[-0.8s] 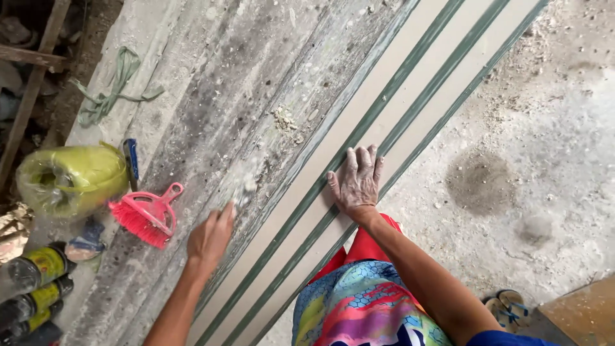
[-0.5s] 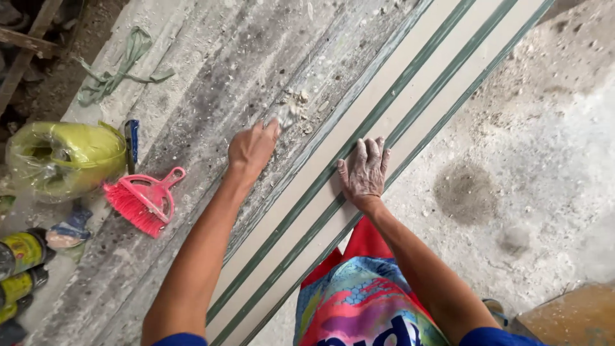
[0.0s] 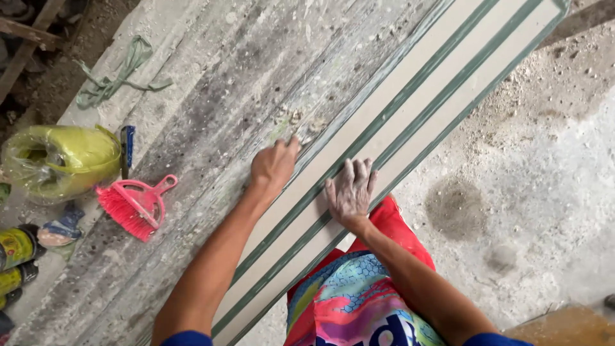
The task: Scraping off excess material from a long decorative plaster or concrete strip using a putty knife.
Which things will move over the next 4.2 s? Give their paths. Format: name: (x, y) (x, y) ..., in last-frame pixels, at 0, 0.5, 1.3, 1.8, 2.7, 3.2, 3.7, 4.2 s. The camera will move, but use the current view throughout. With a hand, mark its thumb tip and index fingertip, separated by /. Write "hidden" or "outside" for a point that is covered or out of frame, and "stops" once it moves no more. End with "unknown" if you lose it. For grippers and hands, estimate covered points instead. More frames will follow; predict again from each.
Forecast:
putty knife: (292, 146) (278, 140) (356, 81) (377, 28) (366, 42) outside outside outside
left hand: (290, 156)/(290, 146) (282, 156)/(279, 144) (350, 87)/(347, 76) (376, 30)/(368, 27) (379, 41)/(371, 33) outside outside outside
right hand: (327, 185)/(350, 163) (419, 88)/(446, 68) (419, 89)/(445, 69) (465, 47)/(499, 27) (456, 45)/(485, 30) stops

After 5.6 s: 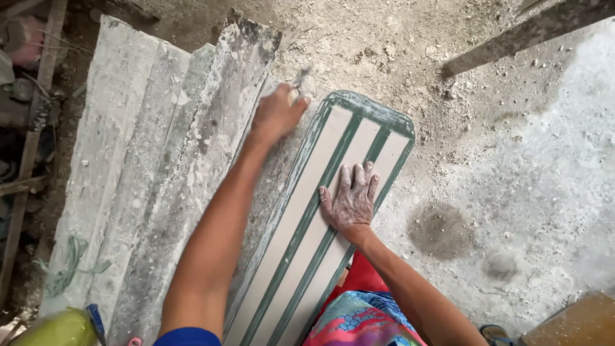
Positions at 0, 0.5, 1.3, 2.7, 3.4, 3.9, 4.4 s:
putty knife: (296, 89) (275, 134) (266, 177) outside outside stops
pink hand broom: (135, 342) (135, 342) (135, 342) (135, 342) (135, 342) (171, 312) outside
left hand: (300, 100)/(292, 97) (273, 127)/(278, 144) (258, 194)/(254, 174) outside outside outside outside
right hand: (322, 191)/(348, 167) (321, 189)/(346, 164) (322, 190)/(350, 166) outside outside/(161, 338) outside outside

